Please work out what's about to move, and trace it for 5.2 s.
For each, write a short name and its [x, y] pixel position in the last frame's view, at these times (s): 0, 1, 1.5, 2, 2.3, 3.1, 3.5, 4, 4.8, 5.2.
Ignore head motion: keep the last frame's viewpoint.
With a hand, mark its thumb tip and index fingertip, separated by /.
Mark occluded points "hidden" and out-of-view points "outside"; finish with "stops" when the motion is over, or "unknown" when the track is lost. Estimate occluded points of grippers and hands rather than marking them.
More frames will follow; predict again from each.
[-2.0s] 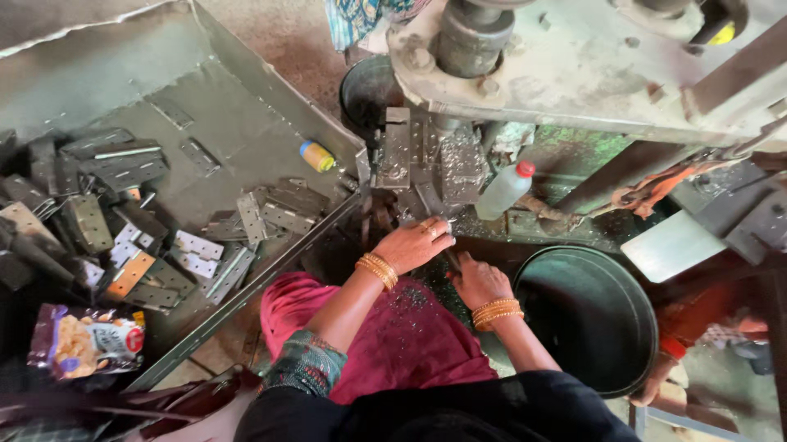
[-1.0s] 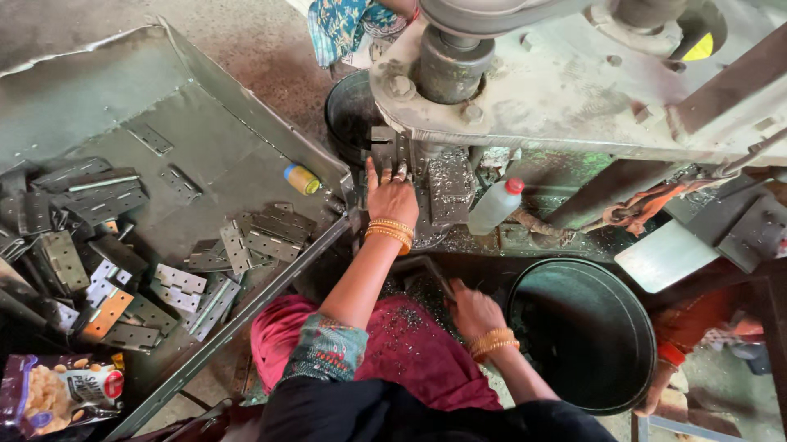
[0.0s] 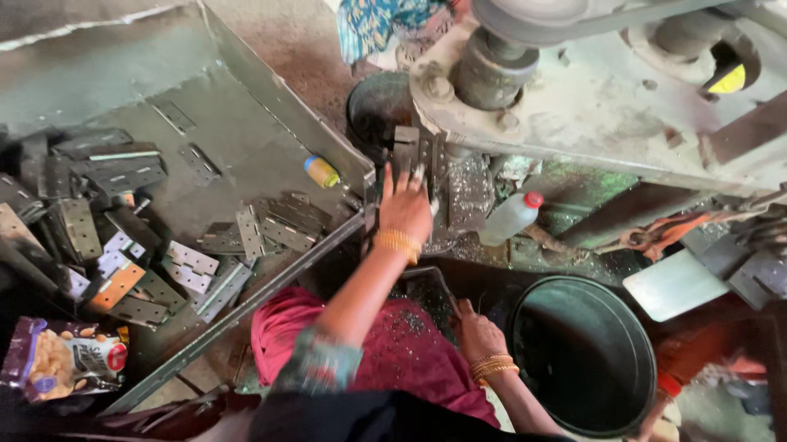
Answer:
bent metal lever handle: [440, 280] [446, 284] [444, 267] [447, 261] [448, 267] [443, 281] [442, 286] [445, 283] [448, 274] [431, 269]
dark steel hinge: [421, 155] [424, 159] [421, 152] [420, 155] [428, 187] [428, 170] [424, 176] [428, 173] [429, 151] hidden
dark steel hinge: [298, 215] [298, 215] [298, 215] [298, 215] [298, 215] [298, 215] [298, 215] [298, 215] [298, 215] [273, 206]
left hand: [424, 204]/[421, 190] [431, 198]/[427, 189] [429, 192]/[429, 178] [430, 196]/[423, 178] [433, 218]/[442, 203] [429, 209]/[425, 208] [430, 210]/[423, 208] [428, 209]/[425, 210] [433, 185]/[429, 175] [282, 195]/[264, 181]
right hand: [456, 322]/[466, 299] [458, 309]/[467, 295] [460, 305]/[470, 298] [462, 293]/[469, 280] [468, 288]/[471, 274] [454, 309]/[469, 299] [453, 307]/[468, 303] [454, 312]/[464, 305] [456, 310]/[469, 303] [452, 316]/[462, 303]

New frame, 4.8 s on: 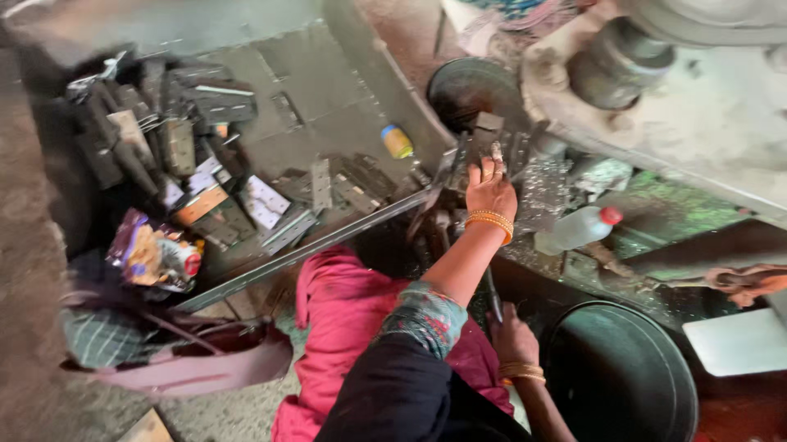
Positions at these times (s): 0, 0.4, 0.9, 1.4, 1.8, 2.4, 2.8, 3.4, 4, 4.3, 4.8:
bent metal lever handle: [488, 280] [473, 271] [479, 276] [494, 277] [486, 281] [481, 273] [488, 278] [491, 268] [492, 277] [483, 283] [482, 274]
dark steel hinge: [368, 178] [346, 173] [444, 195] [499, 185] [496, 176] [495, 155] [499, 160] [494, 215] [498, 201] [504, 172] [502, 160]
left hand: [498, 188]/[495, 179] [351, 166]/[338, 150] [427, 218]/[435, 207] [483, 219]/[479, 216] [485, 209]/[482, 206] [488, 199]/[488, 186] [489, 197]/[490, 185] [477, 233]/[481, 220] [477, 230]/[474, 225] [488, 211]/[484, 211] [495, 199]/[490, 200]
right hand: [489, 316]/[503, 314] [484, 321]/[497, 311] [482, 319]/[492, 312] [488, 311]/[504, 305] [487, 312]/[501, 312] [490, 309]/[502, 307] [488, 309]/[501, 308] [507, 303]/[512, 287] [507, 296]/[512, 283] [498, 322]/[508, 306] [492, 317]/[503, 310]

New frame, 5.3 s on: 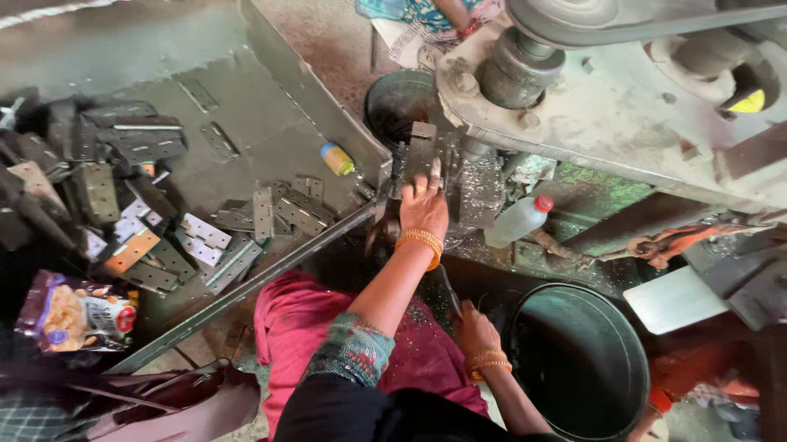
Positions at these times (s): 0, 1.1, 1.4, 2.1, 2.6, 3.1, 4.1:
dark steel hinge: [301, 212] [380, 209] [427, 193] [434, 178] [432, 161] [431, 164] [440, 206]
left hand: [438, 202]/[437, 198] [359, 200]/[362, 196] [435, 211]/[428, 205] [433, 216]/[431, 210] [430, 205]/[427, 201] [435, 199]/[431, 192] [431, 236]/[427, 225]
right hand: [456, 312]/[466, 307] [453, 318]/[460, 310] [457, 312]/[465, 305] [450, 315]/[460, 308] [451, 314]/[460, 307] [452, 320]/[461, 309] [468, 290]/[471, 279]

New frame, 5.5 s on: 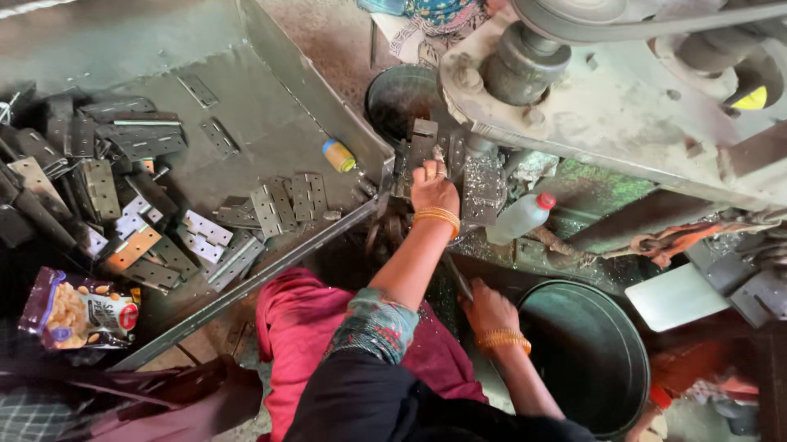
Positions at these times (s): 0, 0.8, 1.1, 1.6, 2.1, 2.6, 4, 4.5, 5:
dark steel hinge: [307, 196] [302, 199] [418, 190] [446, 177] [444, 166] [444, 155] [442, 197] [441, 180] [441, 165]
left hand: [440, 193]/[437, 188] [300, 187]/[293, 173] [407, 214]/[413, 208] [447, 209]/[440, 208] [446, 199]/[445, 185] [448, 190]/[449, 179] [442, 229]/[433, 221] [441, 217]/[439, 217] [446, 199]/[441, 196]
right hand: [458, 308]/[470, 303] [457, 312]/[468, 307] [455, 313]/[465, 307] [462, 299]/[474, 288] [460, 306]/[469, 301] [461, 306]/[473, 301] [473, 278]/[477, 271] [456, 306]/[470, 304] [457, 306]/[472, 304]

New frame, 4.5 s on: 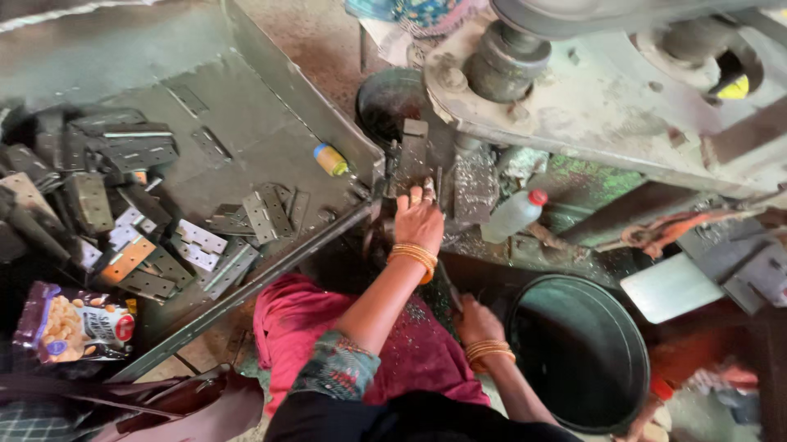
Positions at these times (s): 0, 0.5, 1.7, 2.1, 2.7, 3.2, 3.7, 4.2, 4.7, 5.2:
bent metal lever handle: [445, 277] [450, 268] [434, 261] [432, 265] [442, 267] [445, 273] [445, 278] [452, 273] [451, 260] [459, 261]
dark steel hinge: [267, 214] [267, 214] [249, 206] [257, 204] [424, 196] [431, 170] [432, 169] [436, 157] [434, 192] [438, 174]
left hand: [434, 213]/[432, 214] [438, 195]/[434, 192] [254, 208]/[247, 198] [266, 215]/[252, 201] [429, 222]/[431, 209] [437, 208]/[436, 205] [438, 196]/[433, 183] [436, 195]/[435, 186] [442, 215]/[435, 198] [446, 208]/[441, 203]
right hand: [453, 303]/[468, 300] [455, 302]/[470, 299] [446, 302]/[457, 298] [440, 305]/[453, 300] [450, 301]/[459, 294] [458, 305]/[468, 296] [457, 304]/[462, 297] [457, 309]/[470, 305] [474, 291]/[476, 280] [473, 275]/[475, 267]

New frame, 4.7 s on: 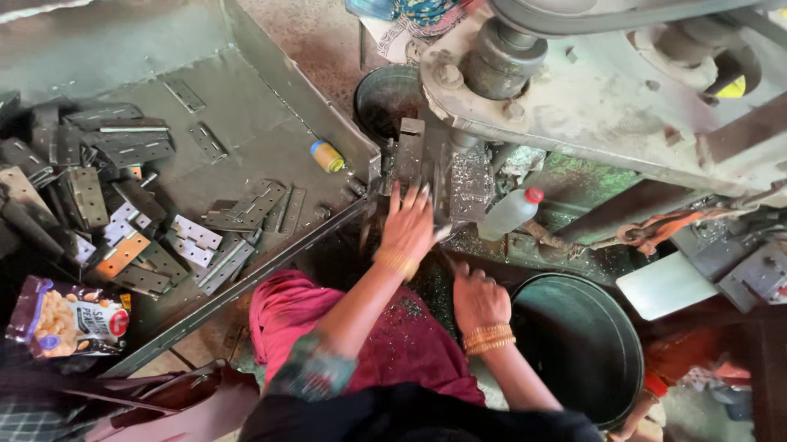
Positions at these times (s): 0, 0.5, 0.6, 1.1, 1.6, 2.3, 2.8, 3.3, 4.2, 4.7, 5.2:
bent metal lever handle: [445, 258] [454, 259] [449, 256] [443, 264] [447, 268] [449, 265] [432, 257] [428, 262] [450, 261] [444, 271] [451, 277]
dark steel hinge: [429, 190] [433, 172] [430, 184] [425, 164] [431, 164] [432, 148] hidden hidden hidden hidden hidden
dark steel hinge: [258, 204] [258, 204] [258, 204] [258, 204] [258, 204] [258, 204] [258, 204] [236, 200] [434, 167] [431, 162] [440, 162]
left hand: [437, 213]/[430, 196] [441, 206]/[436, 201] [431, 219]/[427, 215] [440, 202]/[432, 195] [434, 199]/[430, 197] [430, 193]/[431, 185] [312, 207]/[308, 201] [255, 202]/[235, 190] [433, 208]/[432, 209] [433, 203]/[434, 197] [439, 194]/[437, 187]
right hand: [467, 289]/[470, 278] [468, 273]/[469, 265] [466, 272]/[470, 265] [449, 292]/[462, 288] [454, 298]/[466, 293] [454, 300]/[466, 297] [444, 302]/[455, 297] [443, 306]/[453, 298] [455, 294]/[469, 277] [455, 298]/[464, 292] [461, 291]/[465, 292]

